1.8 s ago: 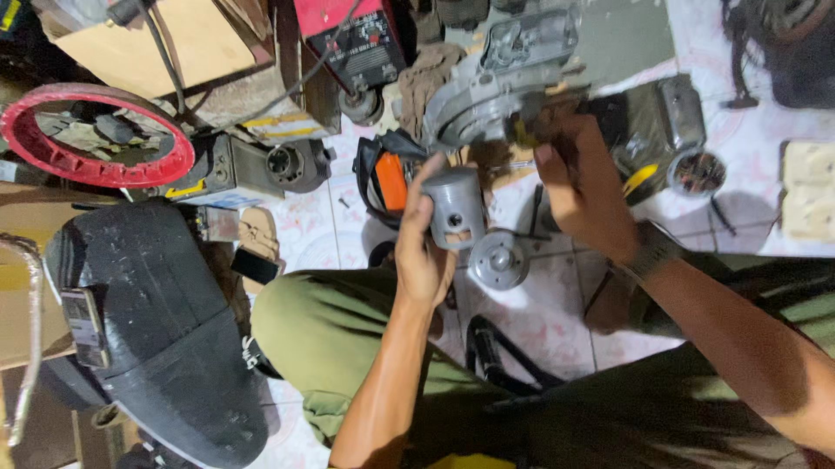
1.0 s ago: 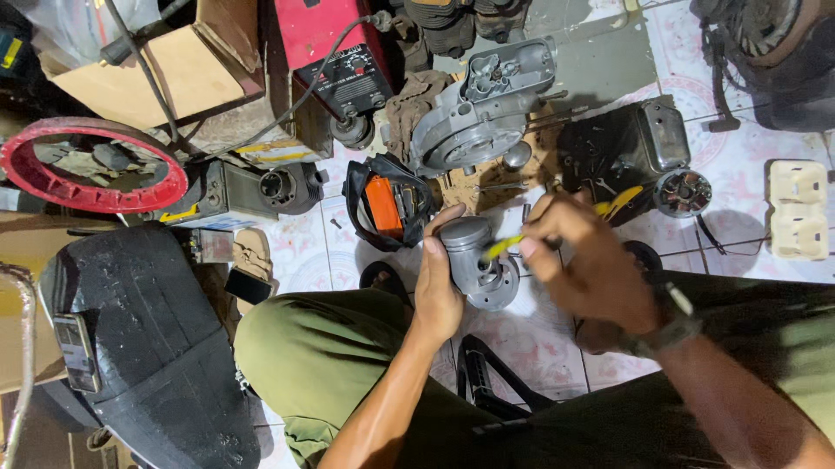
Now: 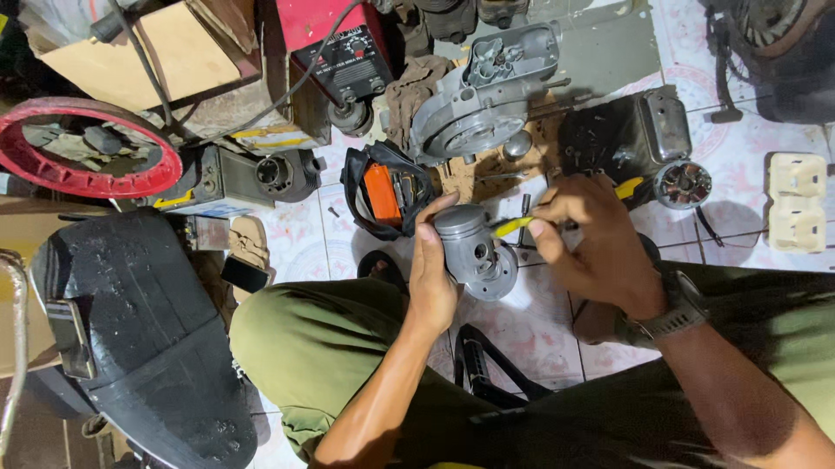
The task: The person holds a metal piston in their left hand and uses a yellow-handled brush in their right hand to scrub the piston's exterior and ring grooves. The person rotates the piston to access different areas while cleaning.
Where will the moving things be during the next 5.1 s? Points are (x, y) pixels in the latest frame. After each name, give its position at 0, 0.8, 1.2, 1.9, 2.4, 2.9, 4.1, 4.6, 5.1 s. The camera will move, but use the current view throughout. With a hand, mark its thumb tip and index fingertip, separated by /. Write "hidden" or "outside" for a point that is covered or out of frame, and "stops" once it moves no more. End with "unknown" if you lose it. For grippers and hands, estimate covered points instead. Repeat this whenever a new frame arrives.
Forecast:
yellow-handled brush: (558, 208) (553, 211) (532, 229) (536, 227) (556, 207) (534, 231) (540, 241) (553, 224) (531, 252)
left hand: (409, 231)/(443, 198) (418, 227)/(448, 197) (422, 227)/(453, 199) (423, 221)/(445, 195) (422, 227)/(451, 203) (429, 227)/(445, 202) (429, 215)/(456, 185) (434, 216)/(458, 190) (440, 220)/(463, 193)
right hand: (534, 224)/(540, 219) (529, 223)/(538, 220) (506, 242)/(512, 243) (515, 238)/(521, 238) (534, 218)/(537, 217) (511, 244)/(517, 246) (514, 261)/(522, 266) (521, 238)/(526, 245) (501, 273)/(507, 272)

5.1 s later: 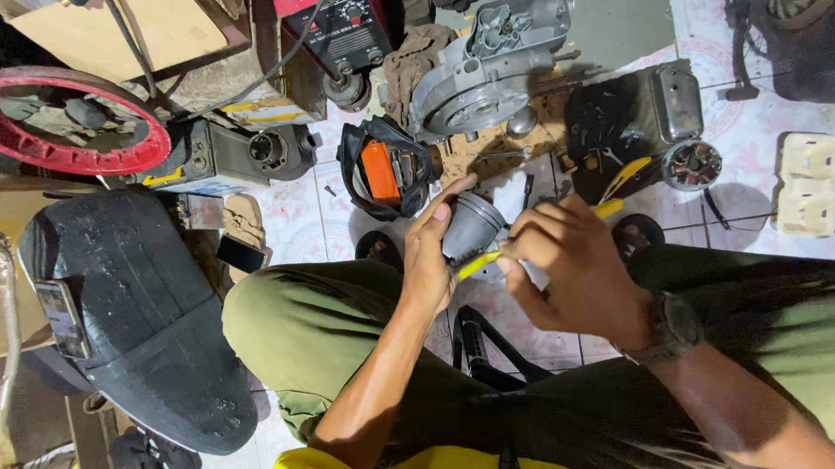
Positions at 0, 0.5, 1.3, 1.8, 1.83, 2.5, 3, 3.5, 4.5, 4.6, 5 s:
yellow-handled brush: (538, 241) (568, 209) (535, 242) (568, 209) (563, 215) (565, 216) (534, 247) (559, 219) (553, 227) (528, 254) (537, 242)
left hand: (441, 206)/(466, 176) (443, 209)/(461, 176) (446, 205)/(466, 178) (443, 203)/(467, 175) (444, 203)/(468, 175) (448, 217)/(465, 174) (434, 213)/(465, 185) (436, 213)/(467, 193) (428, 210)/(468, 195) stops
right hand: (505, 262)/(511, 262) (536, 224)/(544, 225) (501, 263)/(511, 262) (540, 221)/(544, 223) (531, 231)/(534, 233) (533, 229)/(538, 234) (503, 265)/(513, 270) (531, 234)/(538, 230) (521, 239)/(522, 236) (497, 269)/(499, 264) (506, 256)/(512, 256)

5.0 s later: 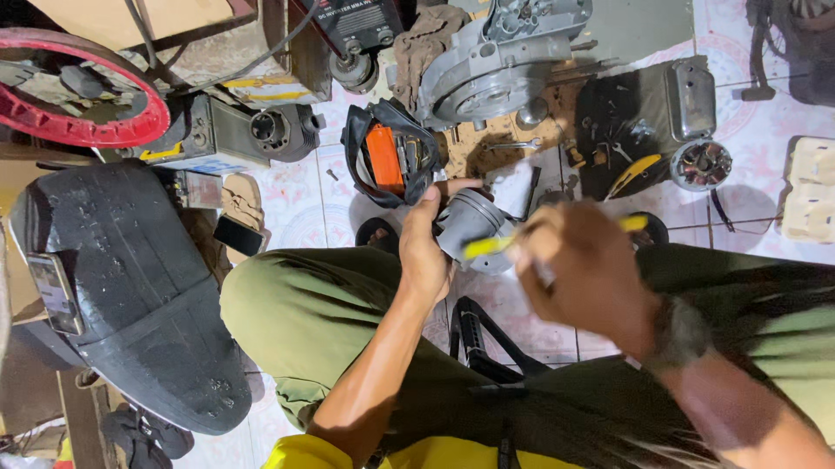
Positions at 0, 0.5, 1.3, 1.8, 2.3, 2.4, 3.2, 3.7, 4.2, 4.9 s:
yellow-handled brush: (553, 237) (565, 227) (550, 245) (564, 232) (565, 234) (571, 227) (547, 255) (574, 228) (551, 250) (553, 244)
left hand: (435, 196)/(481, 183) (431, 193)/(474, 184) (411, 191)/(472, 179) (414, 193)/(486, 183) (406, 196)/(483, 184) (408, 198)/(483, 186) (396, 208)/(484, 188) (418, 206)/(484, 184) (451, 222)/(472, 165) (424, 191)/(475, 174)
right hand: (520, 250)/(526, 250) (529, 234)/(537, 235) (514, 258)/(523, 257) (526, 242)/(539, 245) (528, 240)/(541, 242) (530, 237)/(540, 236) (511, 266)/(519, 270) (534, 236)/(548, 242) (514, 260)/(526, 270) (519, 255)/(526, 260)

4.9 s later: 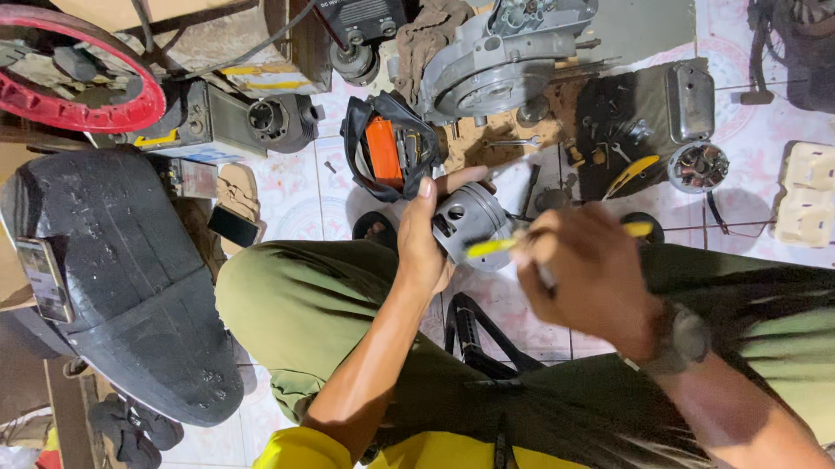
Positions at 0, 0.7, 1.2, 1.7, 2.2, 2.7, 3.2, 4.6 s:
metal piston: (466, 221) (467, 230) (468, 229) (465, 229) (464, 228) (464, 229) (464, 230) (444, 233)
left hand: (429, 183)/(480, 168) (421, 185)/(487, 180) (420, 187)/(482, 182) (421, 186)/(481, 182) (423, 185)/(475, 178) (425, 184)/(478, 180) (427, 186)/(474, 178) (397, 212)/(447, 183)

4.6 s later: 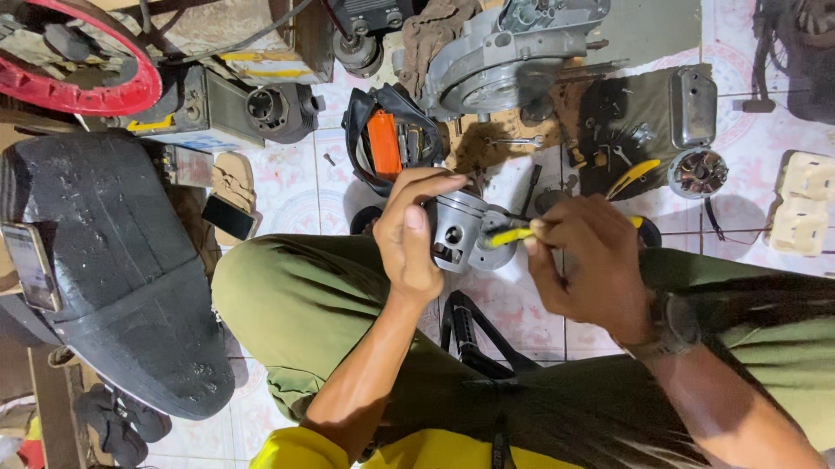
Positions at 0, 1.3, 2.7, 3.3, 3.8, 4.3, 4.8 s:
yellow-handled brush: (564, 231) (552, 241) (556, 232) (550, 242) (553, 239) stops
left hand: (408, 210)/(459, 180) (427, 227)/(469, 188) (409, 226)/(463, 187) (432, 234)/(477, 192) (426, 238)/(476, 193) (421, 235)/(472, 191) (404, 246)/(458, 178)
right hand: (532, 236)/(539, 242) (523, 252)/(524, 249) (528, 240)/(528, 237) (521, 249)/(522, 249) (527, 246)/(527, 243) (530, 242)/(528, 241) (531, 240)/(529, 239)

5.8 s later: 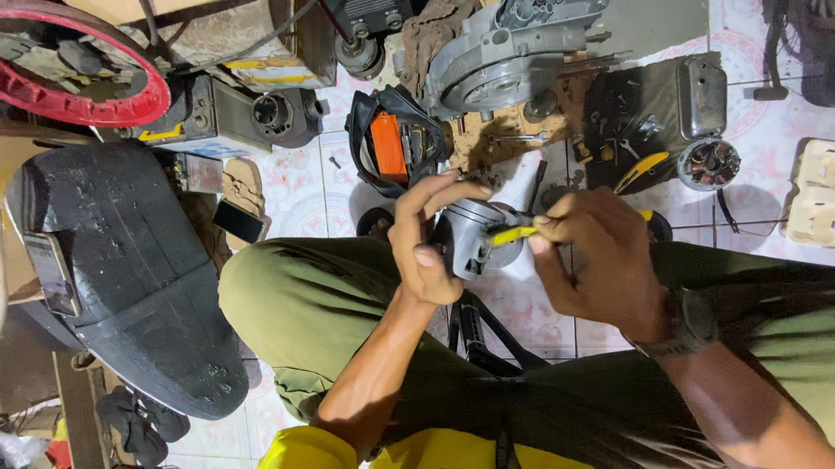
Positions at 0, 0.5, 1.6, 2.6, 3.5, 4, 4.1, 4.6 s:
metal piston: (466, 238) (476, 238) (477, 234) (487, 243) (496, 273) (496, 279) stops
yellow-handled brush: (569, 227) (561, 243) (584, 228) (573, 240) stops
left hand: (416, 254)/(454, 173) (410, 252)/(459, 172) (408, 239)/(459, 171) (424, 221)/(483, 176) (464, 210)/(529, 193) (462, 211)/(531, 195) (463, 211)/(529, 195) (470, 214)/(533, 198)
right hand: (538, 234)/(539, 232) (523, 257)/(528, 260) (539, 235)/(547, 239) (531, 254)/(545, 259) (537, 273)/(547, 273) (539, 280)/(550, 286) stops

